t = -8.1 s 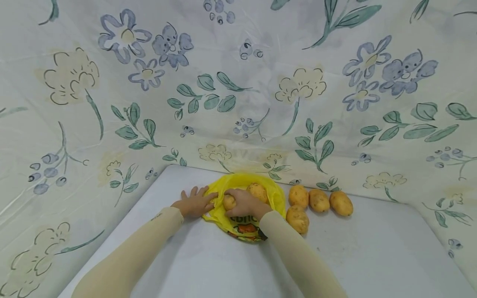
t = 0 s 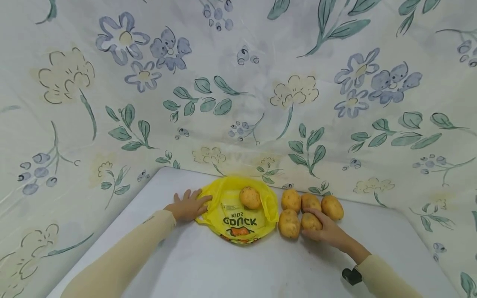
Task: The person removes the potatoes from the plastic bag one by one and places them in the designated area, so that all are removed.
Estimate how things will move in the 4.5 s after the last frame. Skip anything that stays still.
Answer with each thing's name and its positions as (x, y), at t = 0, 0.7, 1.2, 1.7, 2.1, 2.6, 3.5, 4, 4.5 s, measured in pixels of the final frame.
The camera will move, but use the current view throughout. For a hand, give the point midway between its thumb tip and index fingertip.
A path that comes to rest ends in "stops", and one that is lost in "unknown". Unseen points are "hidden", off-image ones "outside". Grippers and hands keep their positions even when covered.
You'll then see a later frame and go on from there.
right hand: (290, 217) (291, 218) (292, 219) (291, 224) (291, 225) (291, 224) (291, 223) (292, 223) (298, 222)

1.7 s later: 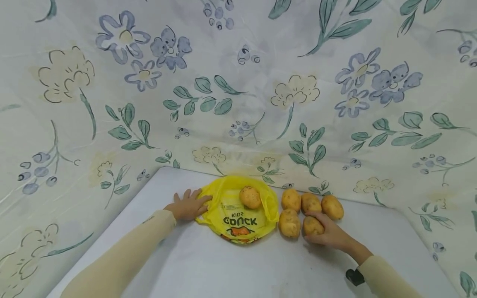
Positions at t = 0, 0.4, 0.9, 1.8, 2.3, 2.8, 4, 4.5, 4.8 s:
right hand: (292, 224) (292, 224) (291, 224) (292, 223) (293, 223) (299, 222) (317, 200) (310, 195) (304, 193)

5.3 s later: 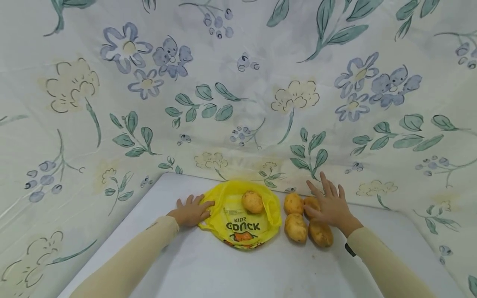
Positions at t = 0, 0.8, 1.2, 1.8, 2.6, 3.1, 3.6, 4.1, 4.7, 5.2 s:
golden potato: (253, 203) (253, 203) (253, 203) (253, 203) (253, 203) (253, 203) (250, 203) (250, 206) (246, 212) (244, 221)
right hand: (293, 193) (274, 193) (264, 196) unknown

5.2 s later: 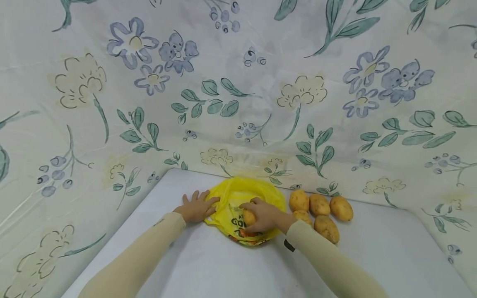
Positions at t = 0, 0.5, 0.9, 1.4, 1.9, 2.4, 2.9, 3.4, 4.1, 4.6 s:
golden potato: (249, 217) (249, 216) (250, 216) (249, 217) (248, 217) (249, 216) (249, 215) (250, 214) (259, 201) (292, 187)
right hand: (229, 217) (229, 213) (231, 214) (231, 218) (232, 217) (233, 216) (232, 216) (232, 214) (239, 200) (270, 186)

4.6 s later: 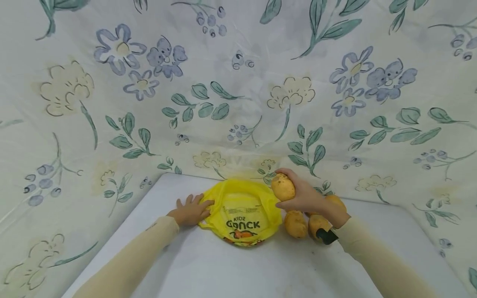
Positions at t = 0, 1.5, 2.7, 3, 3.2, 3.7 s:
golden potato: (283, 187) (317, 198) (341, 216) (343, 222) (345, 226) (344, 229)
right hand: (262, 187) (299, 193) (322, 210) (324, 217) (325, 220) (325, 222)

